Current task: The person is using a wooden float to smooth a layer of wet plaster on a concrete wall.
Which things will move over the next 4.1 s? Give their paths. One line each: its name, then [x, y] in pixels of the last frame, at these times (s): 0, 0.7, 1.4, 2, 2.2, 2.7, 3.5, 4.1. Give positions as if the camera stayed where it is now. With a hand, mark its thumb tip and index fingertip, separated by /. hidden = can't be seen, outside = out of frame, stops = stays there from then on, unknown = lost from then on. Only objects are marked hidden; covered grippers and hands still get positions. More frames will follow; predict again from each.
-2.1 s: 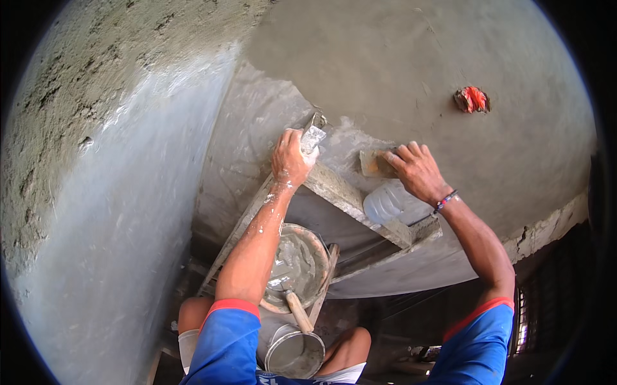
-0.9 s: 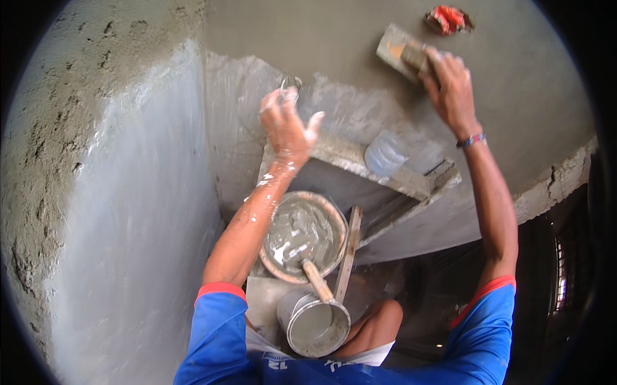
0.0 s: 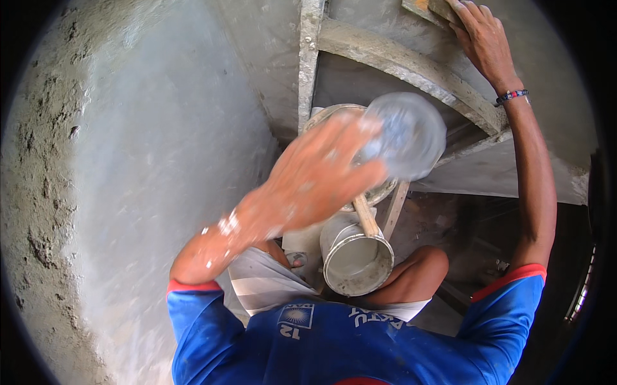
wooden plastering float: [439, 12] [457, 19] outside [407, 6] outside outside outside outside
clear plastic cup: [403, 135] [312, 234] [312, 220] stops
left hand: [358, 177]/[369, 169] [295, 235]/[295, 233] [292, 231]/[303, 225] outside outside outside outside outside
right hand: [455, 23]/[451, 1] [476, 24]/[452, 4] [474, 17]/outside [431, 18]/outside outside outside outside outside

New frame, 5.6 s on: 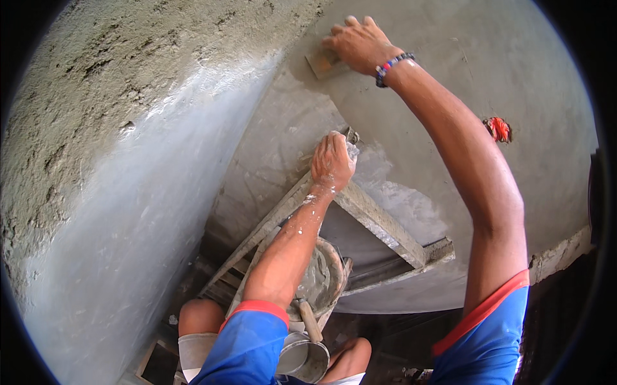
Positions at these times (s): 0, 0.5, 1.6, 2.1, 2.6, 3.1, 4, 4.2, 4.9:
wooden plastering float: [334, 58] [429, 212] [439, 195] [443, 215] [380, 170] [391, 174] [450, 112] [372, 146] [451, 120]
left hand: [348, 149]/[340, 137] [348, 147]/[340, 138] [333, 145]/[321, 132] [329, 142]/[318, 128] [326, 139]/[312, 127] [329, 145]/[318, 133] [336, 145]/[328, 133] stops
right hand: [343, 47]/[329, 44] [436, 206]/[428, 199] [434, 214]/[446, 197] [440, 229]/[454, 220] [379, 186]/[399, 170] [397, 183]/[413, 168] [432, 128]/[455, 116] [379, 161]/[395, 141] [433, 130]/[458, 124]

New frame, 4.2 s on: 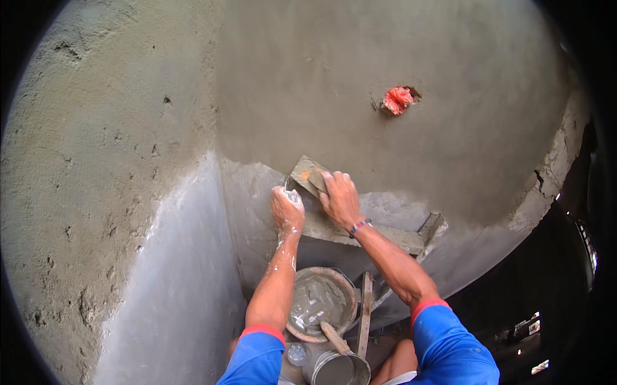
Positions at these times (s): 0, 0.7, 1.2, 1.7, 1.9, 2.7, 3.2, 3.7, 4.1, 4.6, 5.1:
wooden plastering float: [315, 180] [360, 122] [332, 137] [336, 180] [359, 124] [358, 168] [336, 144] [350, 189] [322, 58] [296, 52] [300, 96]
right hand: [328, 187]/[331, 166] [350, 141]/[367, 121] [334, 152]/[346, 129] [352, 184]/[343, 166] [371, 149]/[368, 125] [368, 184]/[367, 160] [349, 161]/[345, 135] [358, 187]/[346, 173] [332, 73]/[331, 53] [309, 71]/[303, 52] [317, 107]/[304, 88]

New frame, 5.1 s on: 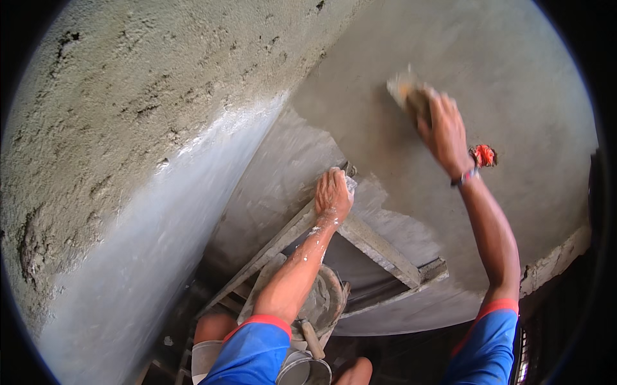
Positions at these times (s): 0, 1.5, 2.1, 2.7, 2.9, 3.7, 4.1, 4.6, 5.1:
wooden plastering float: [413, 99] [427, 158] [413, 205] [457, 208] [431, 204] [397, 211] [453, 204] [444, 234] [467, 232]
left hand: [348, 187]/[342, 172] [350, 184]/[344, 172] [327, 181]/[321, 168] [324, 177]/[316, 165] [328, 176]/[320, 164] [319, 176]/[312, 160] [320, 177]/[315, 162] [318, 175]/[310, 163] [317, 175]/[310, 161]
right hand: [421, 119]/[422, 96] [427, 176]/[429, 154] [415, 212]/[420, 197] [447, 215]/[463, 202] [429, 217]/[442, 202] [399, 213]/[404, 198] [452, 217]/[469, 205] [446, 239]/[454, 226] [463, 238]/[474, 224]

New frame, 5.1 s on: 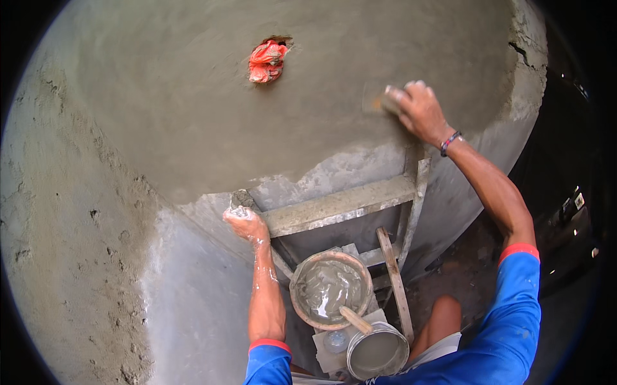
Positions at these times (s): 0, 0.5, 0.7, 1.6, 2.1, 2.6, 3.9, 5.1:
wooden plastering float: [391, 101] [357, 87] [366, 141] [338, 124] [316, 131] [277, 141] [235, 175] [196, 147]
left hand: [245, 208]/[228, 208] [246, 205]/[232, 206] [248, 207]/[233, 206] [250, 207]/[234, 206] [254, 203]/[238, 203] [255, 202]/[240, 202] [261, 197]/[246, 197] [262, 195]/[246, 195]
right hand: [398, 108]/[386, 86] [368, 113]/[359, 87] [375, 146]/[362, 127] [344, 139]/[332, 116] [326, 147]/[308, 126] [292, 145]/[271, 136] [242, 173]/[226, 168] [211, 149]/[190, 148]

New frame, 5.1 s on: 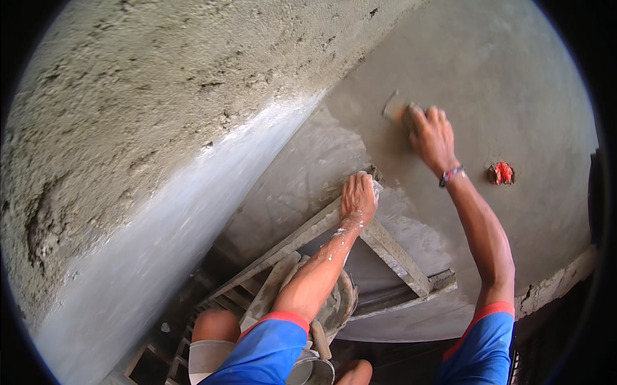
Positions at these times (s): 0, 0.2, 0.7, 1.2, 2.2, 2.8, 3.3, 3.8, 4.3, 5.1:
wooden plastering float: [407, 116] [371, 105] [370, 96] [389, 87] [405, 97] [388, 97] [439, 122] [418, 103] [421, 103] [464, 43]
right hand: [410, 132]/[404, 110] [379, 116]/[377, 98] [374, 106]/[368, 86] [388, 101]/[381, 80] [402, 107]/[399, 86] [395, 108]/[390, 88] [441, 135]/[444, 109] [426, 114]/[425, 90] [430, 111]/[427, 86] [460, 45]/[461, 26]

